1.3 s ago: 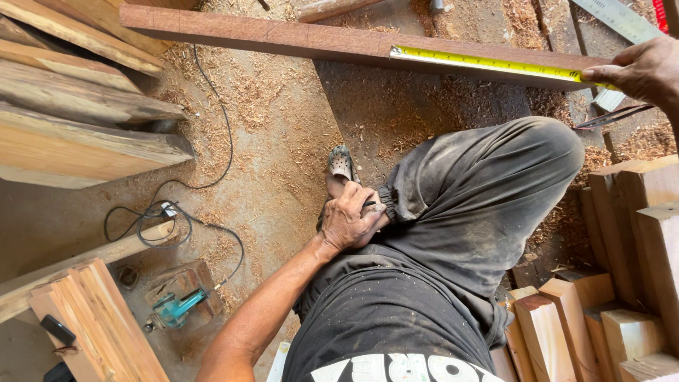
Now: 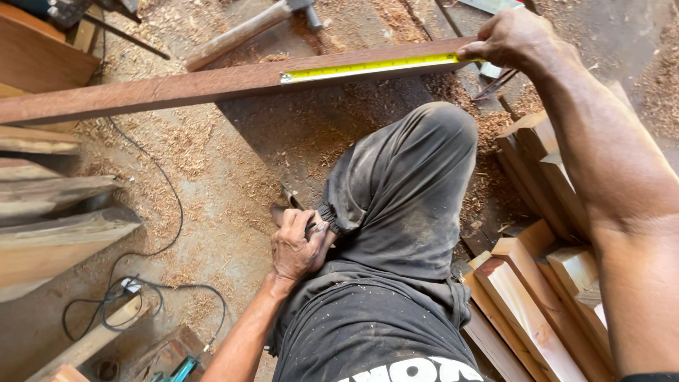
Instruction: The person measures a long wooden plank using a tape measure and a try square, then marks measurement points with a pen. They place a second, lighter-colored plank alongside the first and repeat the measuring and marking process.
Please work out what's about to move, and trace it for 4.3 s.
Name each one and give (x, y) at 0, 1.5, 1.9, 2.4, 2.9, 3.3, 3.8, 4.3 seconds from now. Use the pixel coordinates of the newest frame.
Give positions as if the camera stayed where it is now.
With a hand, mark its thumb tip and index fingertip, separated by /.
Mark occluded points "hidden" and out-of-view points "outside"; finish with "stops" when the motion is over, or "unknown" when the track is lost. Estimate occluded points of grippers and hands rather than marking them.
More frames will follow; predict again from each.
right hand: (460, 56)/(478, 52) (459, 56)/(477, 50) (460, 54)/(478, 47) (458, 55)/(477, 48) (459, 56)/(479, 49) (452, 56)/(478, 56) (442, 53)/(463, 53) (444, 59)/(469, 52)

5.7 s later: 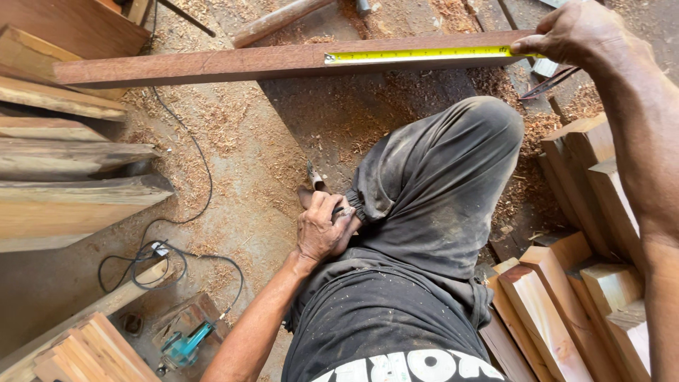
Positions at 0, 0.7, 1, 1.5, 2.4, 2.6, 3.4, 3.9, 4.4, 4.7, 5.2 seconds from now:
black and grey pen: (338, 211) (338, 211) (338, 212) (338, 211) (328, 175) (332, 161) hidden hidden hidden hidden hidden
left hand: (350, 214)/(342, 199) (351, 217)/(342, 199) (350, 214)/(342, 199) (349, 214)/(341, 199) (332, 175)/(333, 173) (333, 161)/(332, 162) (353, 195)/(344, 176) (356, 199)/(348, 172) stops

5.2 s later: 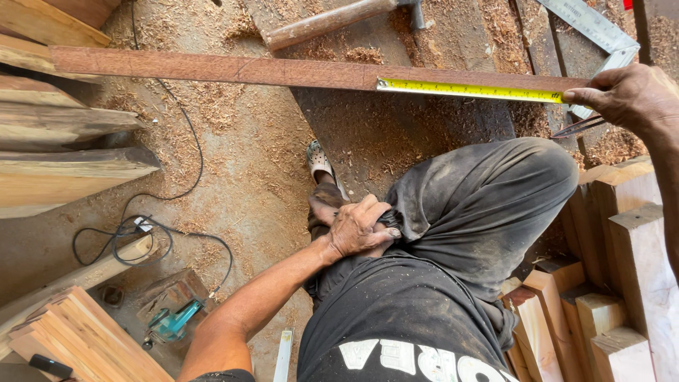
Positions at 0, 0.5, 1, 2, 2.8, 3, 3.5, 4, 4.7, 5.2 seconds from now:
yellow tape measure: (477, 91) (473, 92) (471, 94) (467, 93) (468, 90) (467, 90) (468, 91) (461, 94) (512, 97) (512, 99)
black and grey pen: hidden hidden (378, 96) (375, 68) hidden hidden hidden (350, 49) (507, 73) (497, 73)
left hand: (395, 237)/(388, 208) (397, 237)/(389, 209) (386, 98)/(379, 92) (378, 83)/(369, 81) (372, 83)/(360, 87) (369, 82)/(357, 83) (367, 77)/(362, 80) (382, 21)/(389, 38) (545, 76)/(530, 72) (532, 75)/(515, 75)
right hand: (560, 100)/(588, 100) (567, 101)/(585, 101) (566, 102)/(582, 97) (566, 102)/(589, 100) (556, 98)/(583, 103) (547, 92)/(569, 95) (553, 98)/(579, 100) (565, 101)/(588, 103) stops

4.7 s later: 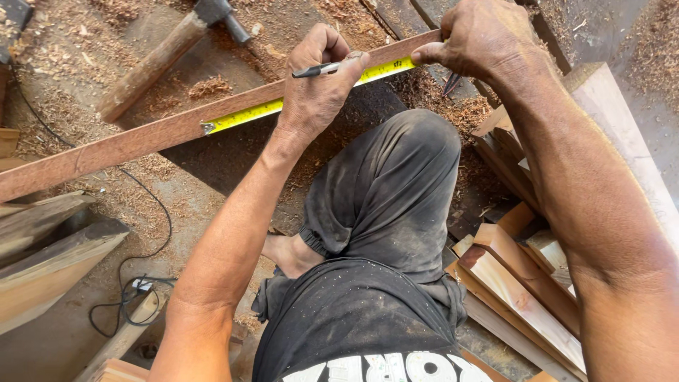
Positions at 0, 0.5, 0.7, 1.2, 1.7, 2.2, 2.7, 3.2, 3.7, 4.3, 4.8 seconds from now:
black and grey pen: (321, 69) (315, 71) (316, 72) (316, 75) (315, 76) (314, 77) stops

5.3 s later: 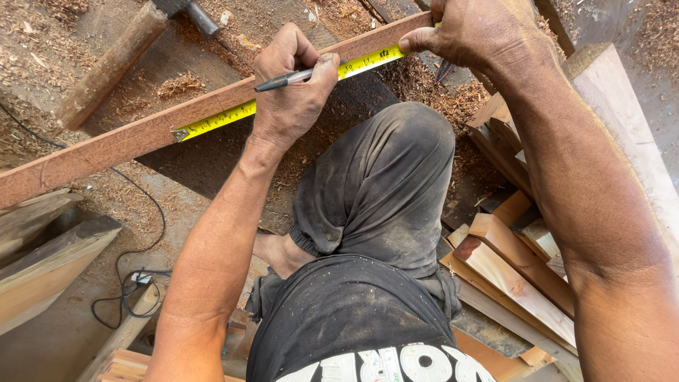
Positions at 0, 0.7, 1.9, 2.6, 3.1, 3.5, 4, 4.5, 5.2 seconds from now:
yellow tape measure: (352, 67) (314, 80) hidden (449, 140) stops
black and grey pen: (293, 77) (236, 239) (254, 303) (229, 253) (253, 225) (260, 233) (237, 236) (264, 204) (153, 213)
metal try square: hidden hidden hidden outside (486, 41) (330, 155) (266, 165) (311, 148) outside
left hand: (330, 53)/(311, 66) (253, 213)/(255, 206) (263, 283)/(263, 268) (235, 231)/(241, 222) (264, 209)/(271, 199) (286, 229)/(289, 201) (269, 231)/(267, 223) (290, 213)/(282, 200) (171, 214)/(150, 204)
right hand: (405, 49)/(440, 33) (417, 55)/(437, 51) (415, 100)/(428, 98) outside outside (312, 170)/(319, 151) (276, 196)/(276, 187) (307, 173)/(307, 156) outside

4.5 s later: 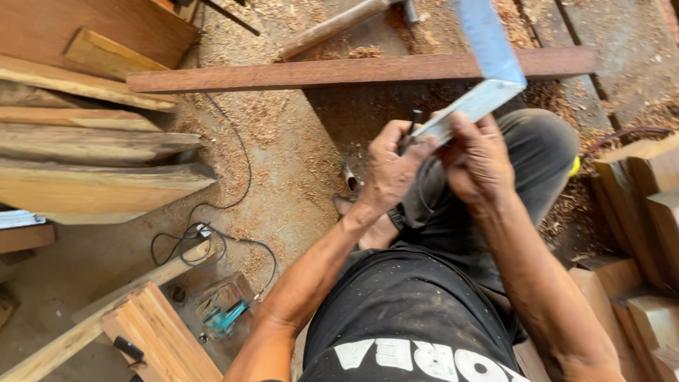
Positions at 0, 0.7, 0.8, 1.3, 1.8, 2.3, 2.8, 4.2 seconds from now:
long reddish-brown wooden plank: (361, 71) (361, 71) (361, 71) (342, 60) (329, 68) (325, 76) (334, 66) (367, 53)
black and grey pen: (411, 129) (315, 118) (300, 98) (294, 78) (296, 105) (297, 115) (293, 97) (253, 114)
metal try square: (499, 66) outside outside outside hidden hidden hidden hidden
left hand: (431, 142)/(423, 135) (325, 125)/(317, 110) (310, 113)/(298, 87) (291, 76)/(277, 59) (293, 113)/(278, 82) (288, 119)/(281, 93) (297, 103)/(278, 72) (264, 89)/(277, 92)
right hand: (458, 115)/(461, 105) outside outside (457, 95)/(464, 60) (454, 78)/(450, 53) (450, 85)/(445, 59) (455, 91)/(444, 54) (448, 3)/(478, 4)

